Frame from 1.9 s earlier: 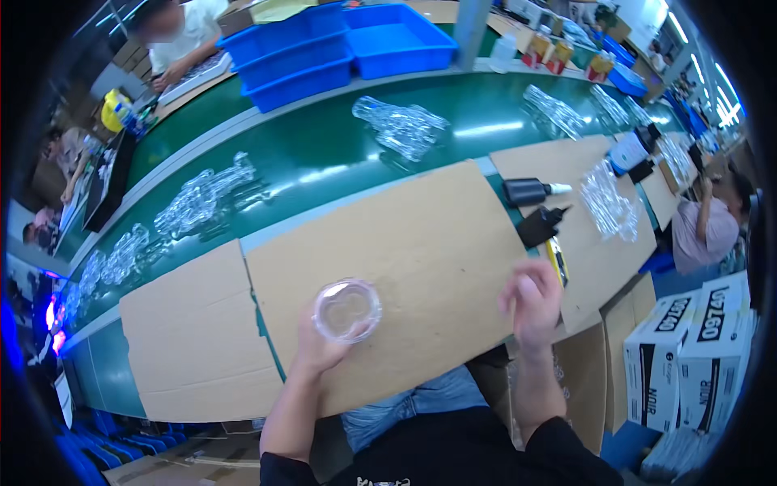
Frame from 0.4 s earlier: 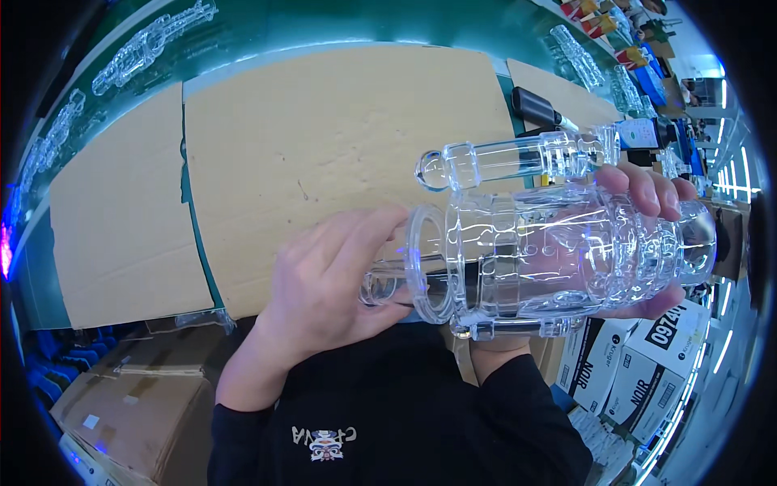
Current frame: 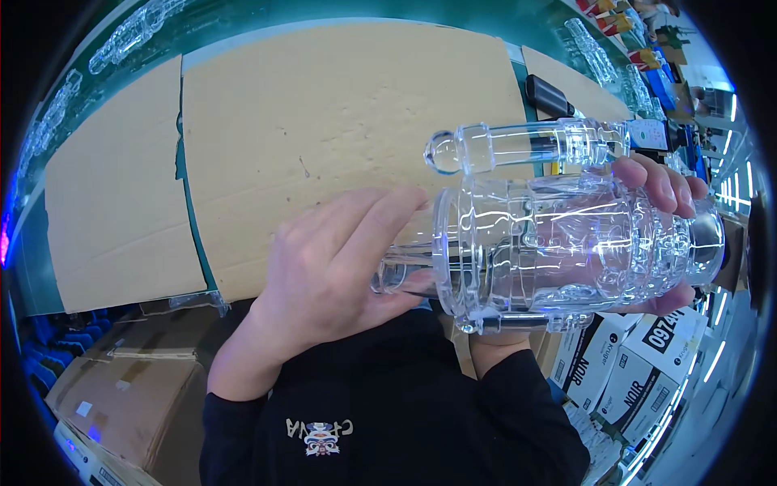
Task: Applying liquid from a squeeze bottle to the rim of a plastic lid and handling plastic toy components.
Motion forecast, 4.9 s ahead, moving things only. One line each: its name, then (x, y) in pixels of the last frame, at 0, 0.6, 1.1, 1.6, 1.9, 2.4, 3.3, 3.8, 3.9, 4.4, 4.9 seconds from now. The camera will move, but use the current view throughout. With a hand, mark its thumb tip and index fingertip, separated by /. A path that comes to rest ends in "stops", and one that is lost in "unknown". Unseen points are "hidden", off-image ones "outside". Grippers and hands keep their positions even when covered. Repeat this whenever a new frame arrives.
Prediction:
clear plastic toy legs with round lid rim: (415, 264) (421, 269) (406, 261) (348, 319) (344, 323) (356, 326) (369, 319) (373, 319) (378, 320) (376, 296) (356, 261)
clear plastic nutcracker body: (577, 243) (578, 248) (551, 225) (368, 110) (345, 129) (395, 132) (399, 122) (403, 131) (404, 135) (466, 118) (379, 53)
left hand: (419, 266)/(415, 202) (427, 267)/(422, 204) (417, 266)/(409, 197) (319, 297)/(409, 239) (297, 304)/(406, 247) (333, 300)/(425, 250) (365, 284)/(436, 244) (330, 284)/(436, 259) (322, 302)/(441, 273) (404, 288)/(408, 203) (313, 223)/(425, 207)
right hand: (677, 324)/(703, 189) (675, 333)/(702, 194) (668, 262)/(666, 145) outside outside outside outside outside outside outside outside

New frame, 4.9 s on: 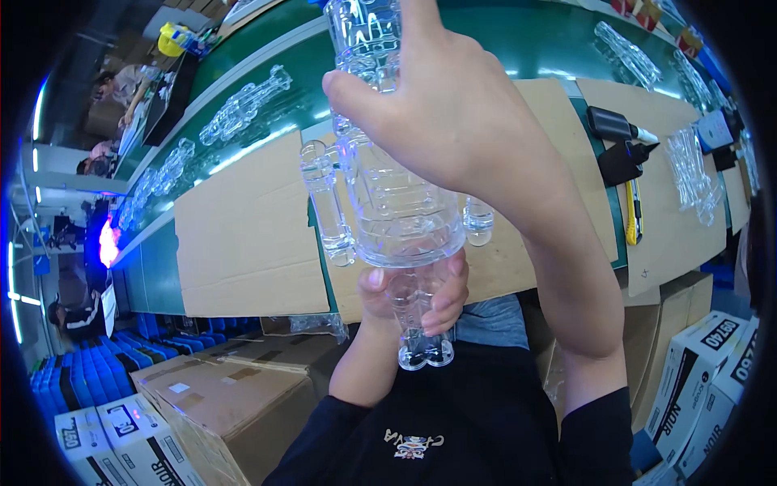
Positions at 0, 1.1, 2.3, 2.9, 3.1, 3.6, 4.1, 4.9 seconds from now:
clear plastic toy legs with round lid rim: (419, 304) (449, 280) (426, 24) stops
clear plastic nutcracker body: (391, 158) (386, 130) (344, 58) stops
black squeeze bottle with black nozzle: (624, 162) (624, 162) (624, 162) (624, 162) (624, 162) (624, 162) (634, 242) (614, 258)
clear plastic toy legs with round lid rim: hidden hidden hidden (682, 179) (646, 242) (464, 272) (472, 326) (454, 301)
left hand: (373, 274)/(458, 262) (445, 276)/(438, 196) (367, 141)/(367, 135) (429, 181)/(433, 165) (556, 310)/(585, 250) (488, 300)/(484, 239) (493, 343)/(504, 309) (470, 341)/(471, 263)
right hand: (357, 73)/(409, 6) (342, 120)/outside (369, 127)/(358, 113) (677, 211)/(696, 197) (661, 283)/(673, 247) (643, 175)/(621, 162) (666, 230)/(644, 182) (657, 249)/(634, 199)

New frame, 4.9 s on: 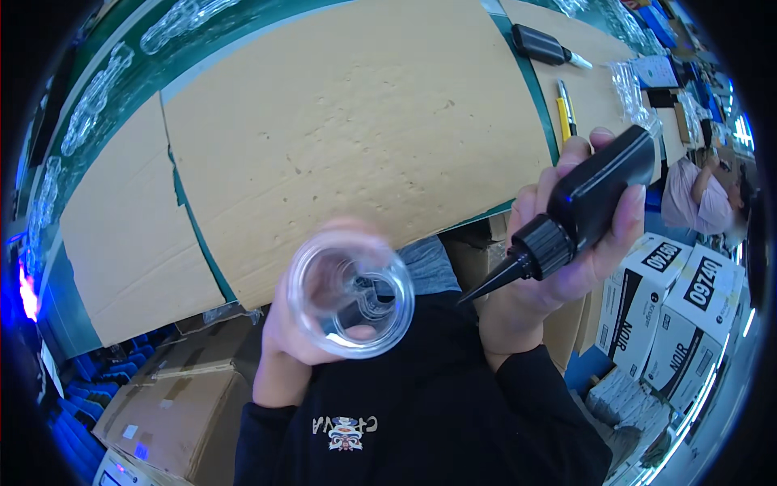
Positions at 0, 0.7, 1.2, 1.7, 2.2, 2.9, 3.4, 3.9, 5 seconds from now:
black squeeze bottle with black nozzle: (580, 207) (579, 235) (573, 238) (570, 246) (574, 243) (582, 266) (586, 266) (592, 268) (602, 278)
clear plastic toy legs with round lid rim: (352, 295) (407, 326) (407, 330) (410, 332) (411, 332) (402, 341) (403, 340) stops
left hand: (389, 339)/(366, 230) (438, 308)/(445, 283) (440, 310)/(448, 289) (444, 313)/(453, 293) (442, 313)/(453, 292) (436, 322)/(444, 303) (437, 323)/(440, 303) (439, 323)/(439, 302) (437, 324)/(433, 299)
right hand: (642, 197)/(597, 127) (656, 229)/(628, 141) (651, 240)/(630, 143) (642, 247)/(637, 159) (640, 279)/(658, 185) (652, 289)/(657, 186) (648, 284)/(654, 180) (642, 308)/(657, 201) (632, 330)/(657, 223)

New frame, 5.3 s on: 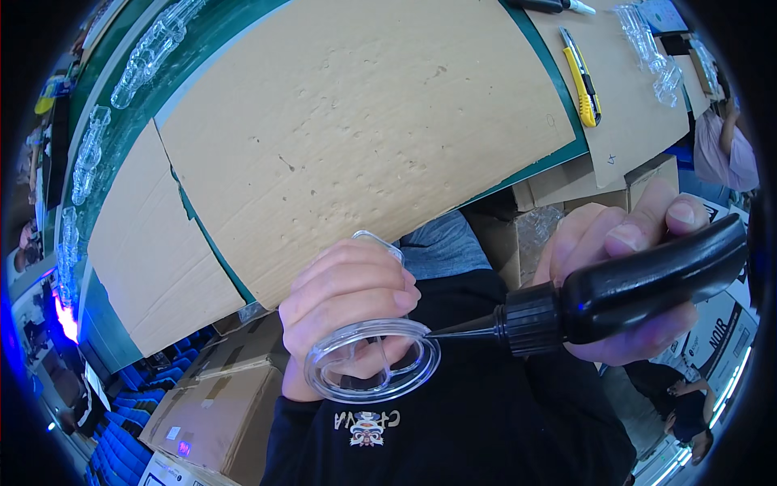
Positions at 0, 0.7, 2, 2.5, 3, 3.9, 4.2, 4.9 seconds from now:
black squeeze bottle with black nozzle: (619, 290) (624, 289) (612, 231) (607, 250) (617, 248) (627, 275) (633, 273) (634, 247)
clear plastic toy legs with round lid rim: (373, 347) (375, 337) hidden (421, 338) (420, 334) (403, 336) (401, 330) (432, 331)
right hand: (647, 360)/(692, 214) (645, 355)/(686, 220) (682, 257)/(661, 112) (675, 263)/(658, 107) (673, 271)/(666, 119) (668, 337)/(694, 199) (680, 316)/(694, 191) (700, 246)/(673, 134)

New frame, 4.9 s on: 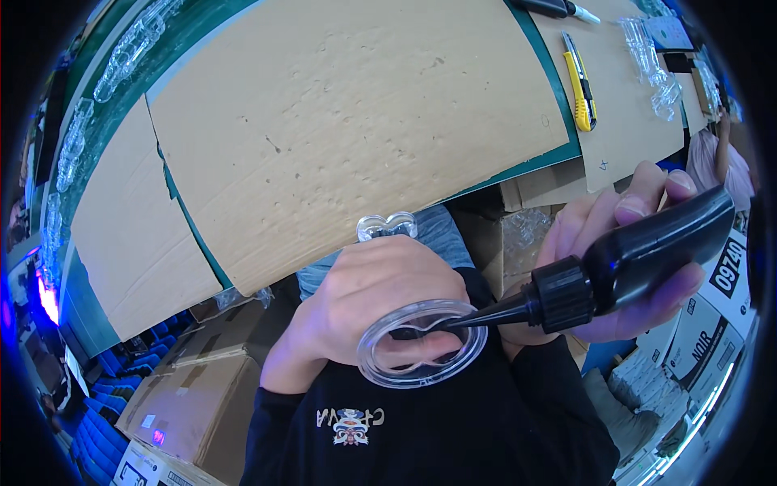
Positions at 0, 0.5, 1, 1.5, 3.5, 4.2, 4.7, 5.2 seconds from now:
black squeeze bottle with black nozzle: (629, 258) (611, 266) (621, 267) (623, 277) (631, 264) (634, 273) (642, 279) (633, 294)
clear plastic toy legs with round lid rim: (416, 330) (415, 341) (410, 339) (400, 339) (426, 330) (416, 330) (414, 329) (394, 328)
left hand: (463, 332)/(465, 298) (460, 335)/(463, 307) (462, 332)/(461, 304) (456, 333)/(452, 308) (455, 322)/(477, 291) (452, 323)/(469, 297) (456, 323)/(468, 295) (444, 327)/(447, 295)
right hand: (696, 264)/(677, 150) (679, 294)/(675, 164) (678, 315)/(690, 183) (661, 343)/(691, 209) (678, 303)/(687, 189) (666, 344)/(694, 217) (668, 346)/(698, 225) (655, 350)/(691, 242)

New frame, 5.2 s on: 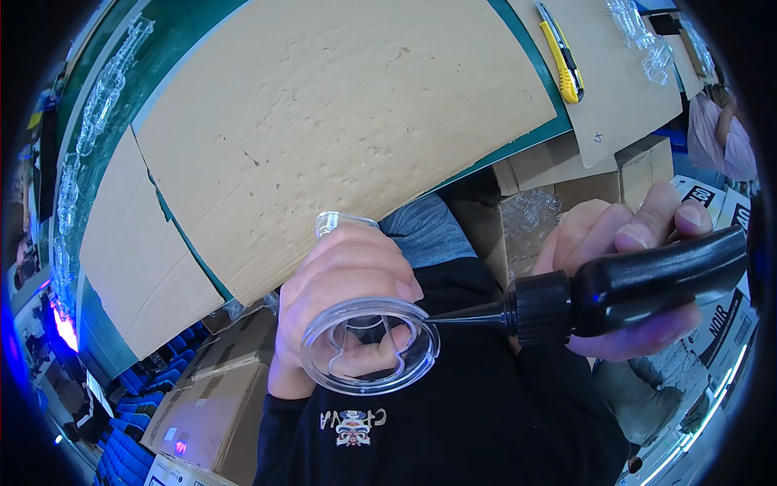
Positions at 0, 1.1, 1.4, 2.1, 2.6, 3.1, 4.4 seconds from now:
black squeeze bottle with black nozzle: (624, 287) (610, 288) (605, 299) (615, 105) (535, 2) (490, 24) (490, 24)
clear plastic toy legs with round lid rim: (367, 333) (354, 322) (355, 320) (323, 275) (277, 210) (252, 141) (231, 132)
left hand: (422, 329)/(417, 297) (410, 316)/(395, 274) (411, 320)/(394, 273) (377, 283)/(341, 217) (331, 220)/(289, 146) (301, 153)/(263, 99) (275, 146)/(213, 110)
right hand: (656, 348)/(694, 217) (661, 367)/(691, 229) (660, 377)/(688, 237) (625, 107)/(605, 84) (547, 12)/(511, 2) (581, 90)/(564, 74) unknown

